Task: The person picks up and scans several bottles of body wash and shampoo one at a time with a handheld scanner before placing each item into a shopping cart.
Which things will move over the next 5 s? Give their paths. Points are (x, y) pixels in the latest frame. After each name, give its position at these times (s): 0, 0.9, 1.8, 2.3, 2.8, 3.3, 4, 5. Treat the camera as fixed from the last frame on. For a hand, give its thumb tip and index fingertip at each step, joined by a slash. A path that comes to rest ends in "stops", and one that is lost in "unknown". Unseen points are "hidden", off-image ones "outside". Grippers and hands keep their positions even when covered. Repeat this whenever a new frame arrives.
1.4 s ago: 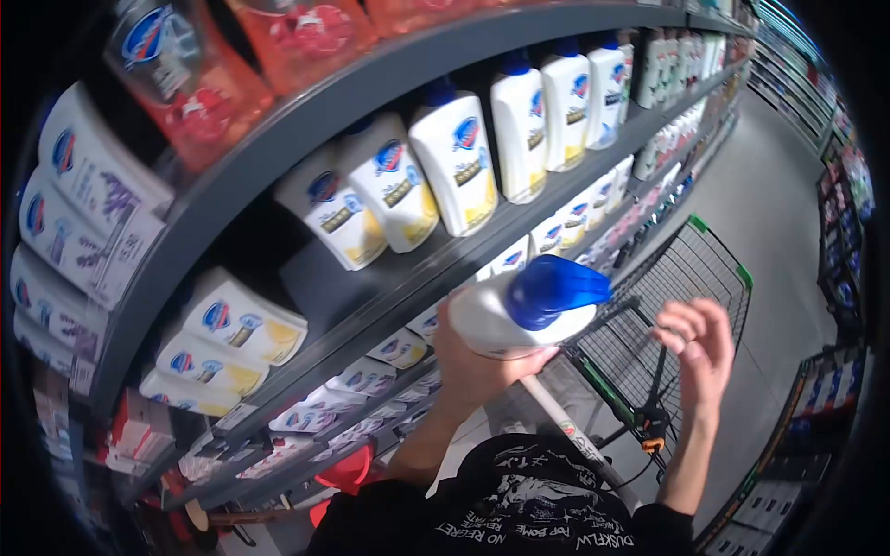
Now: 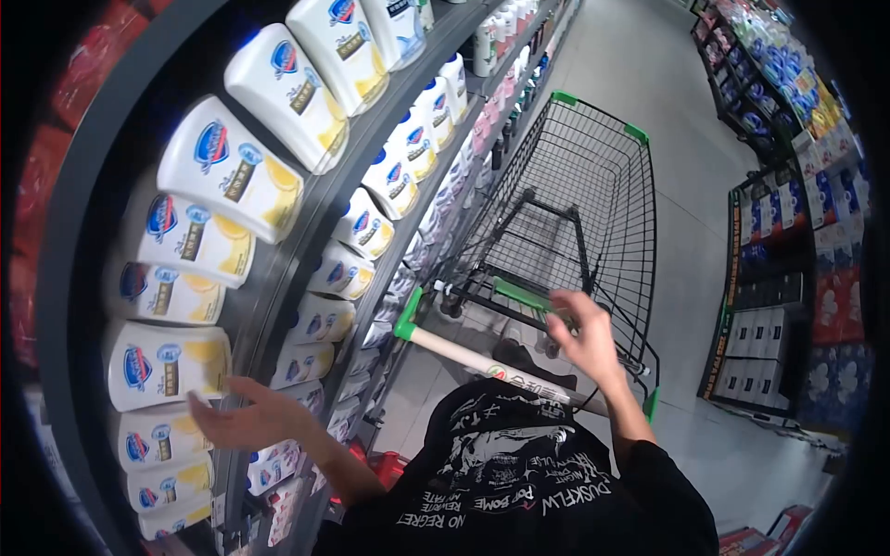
wire shopping cart with green corners: (559, 236) (576, 183) (600, 146) (611, 124) (618, 109) (622, 97) (614, 81) (600, 58)
black and orange handheld scanner: hidden (605, 230) (611, 173) (637, 142) (639, 132) (638, 109) (620, 84) (605, 54)
left hand: (220, 379)/(192, 396) (542, 271)/(545, 254) (568, 180)/(564, 174) (604, 140)/(597, 132) (601, 119)/(597, 114) (604, 101)/(598, 96) (600, 81)/(596, 78) (588, 51)/(586, 47)
right hand: (551, 320)/(557, 295) (614, 226)/(595, 226) (613, 176)/(606, 164) (639, 151)/(643, 140) (642, 135)/(635, 132) (641, 107)/(634, 106) (632, 89)/(622, 84) (619, 57)/(610, 56)

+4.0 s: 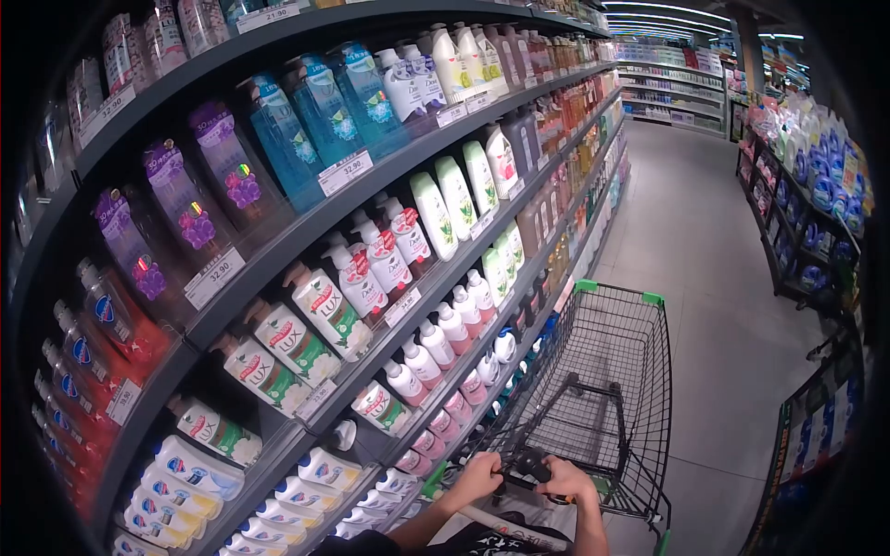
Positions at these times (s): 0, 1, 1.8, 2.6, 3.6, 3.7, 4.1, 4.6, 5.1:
wire shopping cart with green corners: (591, 396) (579, 341) (576, 322) (606, 297) (626, 262) (627, 260) (627, 247) (624, 239) (627, 237)
black and orange handheld scanner: (537, 470) (547, 401) (563, 365) (596, 331) (612, 287) (608, 281) (613, 260) (617, 248) (620, 240)
left hand: (499, 475)/(495, 470) (515, 407)/(517, 396) (533, 358)/(532, 354) (511, 327)/(513, 326) (555, 281)/(556, 282) (557, 274)/(557, 275) (563, 253)/(556, 248) (541, 218)/(524, 207) (544, 222)/(530, 212)
right hand: (538, 492)/(544, 466) (553, 421)/(556, 401) (570, 382)/(570, 362) (598, 343)/(594, 329) (626, 297)/(618, 288) (626, 289)/(618, 280) (627, 267)/(620, 260) (626, 251)/(618, 248) (627, 244)/(620, 241)

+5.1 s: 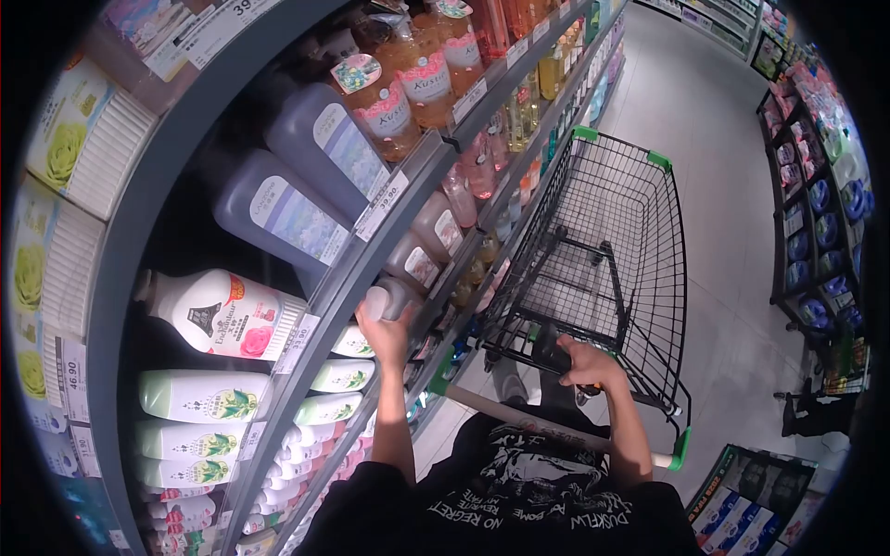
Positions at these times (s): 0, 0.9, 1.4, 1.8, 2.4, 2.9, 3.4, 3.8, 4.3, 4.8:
black and orange handheld scanner: (559, 356) (579, 323) (600, 377) (589, 412) (610, 364) (609, 373) (604, 361) (606, 360) (604, 346) (554, 347)
frosted pale pink pump bottle: (391, 297) (488, 322) (499, 331) (497, 327) (528, 273) (567, 272) (546, 293) (536, 299) stops
left hand: (406, 310)/(376, 290) (424, 324)/(434, 277) (502, 277)/(539, 269) (501, 285)/(544, 277) (505, 227)/(518, 215) (575, 281)/(573, 253) (543, 292)/(553, 278) (523, 322)/(519, 312) (484, 273)/(476, 259) (426, 268)/(389, 256)
right hand: (563, 385)/(561, 345) (570, 350)/(582, 323) (600, 403)/(597, 392) (592, 448)/(583, 411) (607, 388)/(600, 370) (615, 404)/(600, 382) (614, 386)/(601, 375) (610, 392)/(597, 372) (613, 378)/(591, 360) (559, 372)/(544, 356)

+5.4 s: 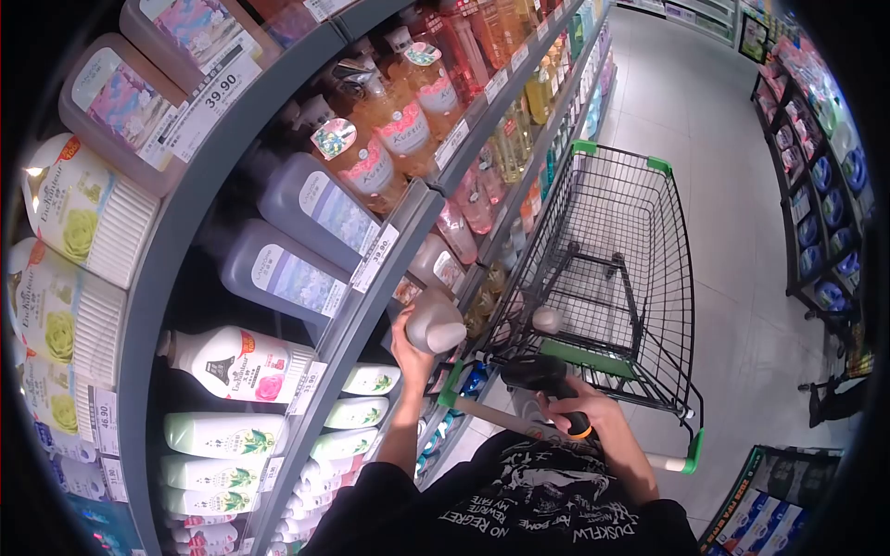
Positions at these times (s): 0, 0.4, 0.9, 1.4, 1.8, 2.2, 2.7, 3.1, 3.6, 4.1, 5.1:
wire shopping cart with green corners: (605, 275) (605, 275) (605, 275) (605, 275) (605, 275) (605, 275) (605, 275) (605, 275) (605, 275) (605, 275) (636, 225)
black and orange handheld scanner: (547, 385) (607, 376) (616, 418) (611, 407) (644, 372) (612, 381) (624, 370) (623, 358) (620, 349) (625, 344) (619, 293)
frosted pale pink pump bottle: (434, 321) (470, 321) (513, 321) (525, 334) (524, 279) (582, 276) (587, 313) (578, 324) (572, 322) (576, 317) (594, 274)
left hand: (441, 331)/(409, 312) (464, 358)/(470, 316) (510, 305)/(556, 312) (525, 319)/(567, 331) (512, 272)/(526, 253) (600, 283)/(588, 244) (600, 315)/(598, 288) (580, 328)/(589, 306) (569, 326)/(578, 308) (575, 309)/(580, 295) (566, 282)/(564, 275)
right hand: (551, 410)/(541, 397) (613, 402)/(595, 378) (605, 459)/(604, 419) (616, 447)/(602, 414) (657, 393)/(632, 375) (619, 411)/(603, 387) (634, 395)/(613, 376) (634, 381)/(616, 368) (627, 371)/(613, 359) (628, 365)/(618, 354) (622, 315)/(612, 304)

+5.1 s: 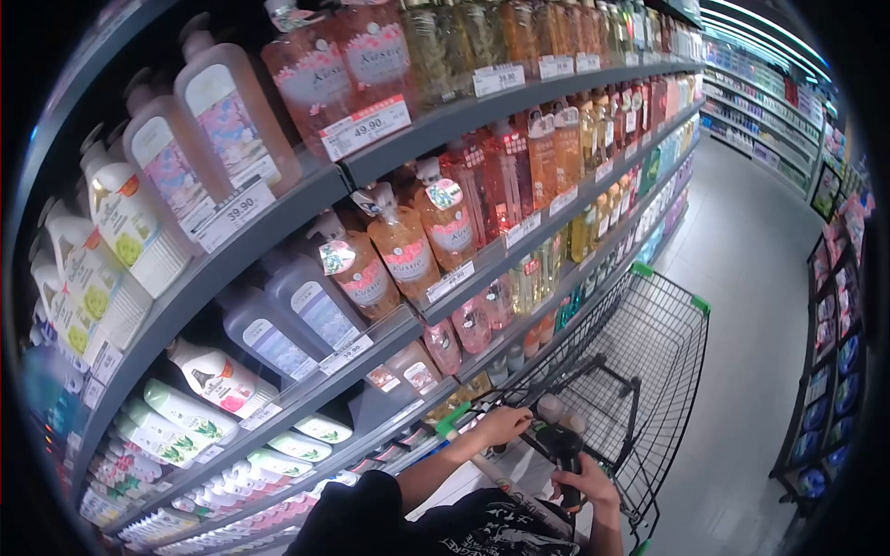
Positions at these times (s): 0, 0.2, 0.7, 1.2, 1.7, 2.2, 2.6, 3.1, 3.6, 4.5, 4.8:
wire shopping cart with green corners: (619, 389) (623, 383) (630, 365) (643, 338) (651, 316) (661, 302) (669, 291) (675, 285) stops
black and orange handheld scanner: (562, 456) (567, 456) (586, 438) (619, 395) (645, 355) (658, 327) (674, 310) (688, 287) stops
left hand: (528, 424)/(530, 416) (532, 422)/(533, 415) (547, 409)/(547, 403) (575, 376)/(574, 374) (601, 343)/(601, 338) (615, 320)/(614, 313) (629, 302)/(628, 297) (642, 285)/(641, 279) (639, 246)/(637, 239) (582, 126)/(566, 113) (588, 134)/(560, 114)
right hand: (553, 478)/(553, 463) (558, 473)/(557, 461) (577, 456)/(574, 444) (613, 410)/(608, 403) (643, 368)/(635, 363) (661, 338)/(651, 335) (677, 319)/(665, 317) (693, 294)/(681, 295) stops

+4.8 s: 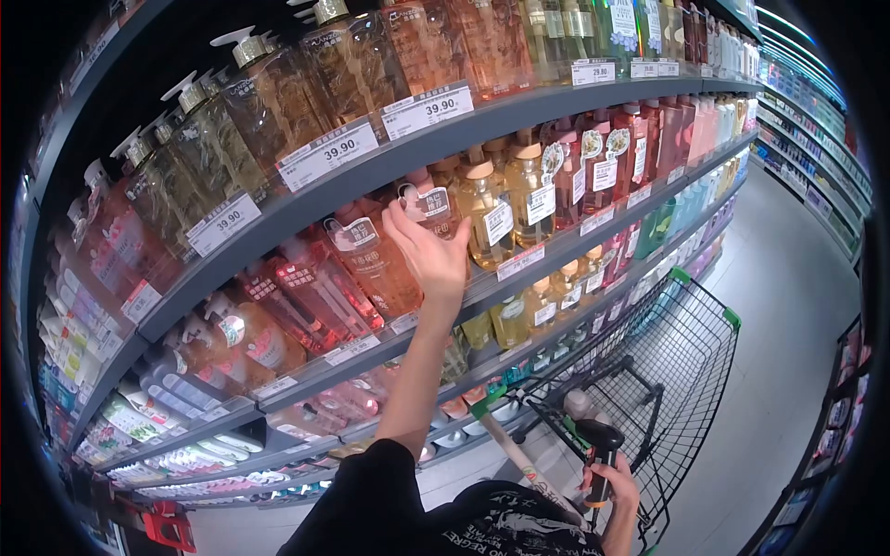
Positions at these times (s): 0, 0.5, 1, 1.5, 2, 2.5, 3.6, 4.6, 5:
black and orange handheld scanner: (601, 450) (599, 453) (600, 454) (621, 459) (601, 491) (607, 485) (633, 485) (630, 476) (634, 475)
clear orange pump bottle: (437, 227) (433, 225) (443, 255) (524, 379) (526, 375) (533, 375) (643, 411) (611, 435) (614, 431)
left hand: (466, 221)/(400, 200) (465, 218)/(389, 203) (488, 261)/(406, 233) (492, 312)/(552, 303) (507, 318)/(564, 313) (507, 332)/(564, 317) (657, 419)/(658, 394) (610, 445)/(626, 434) (615, 435)/(626, 423)
right hand: (595, 467)/(590, 454) (591, 471)/(589, 454) (592, 470)/(589, 454) (617, 479)/(607, 460) (589, 526)/(584, 504) (596, 518)/(591, 494) (625, 499)/(621, 488) (621, 490)/(619, 479) (621, 491)/(621, 479)

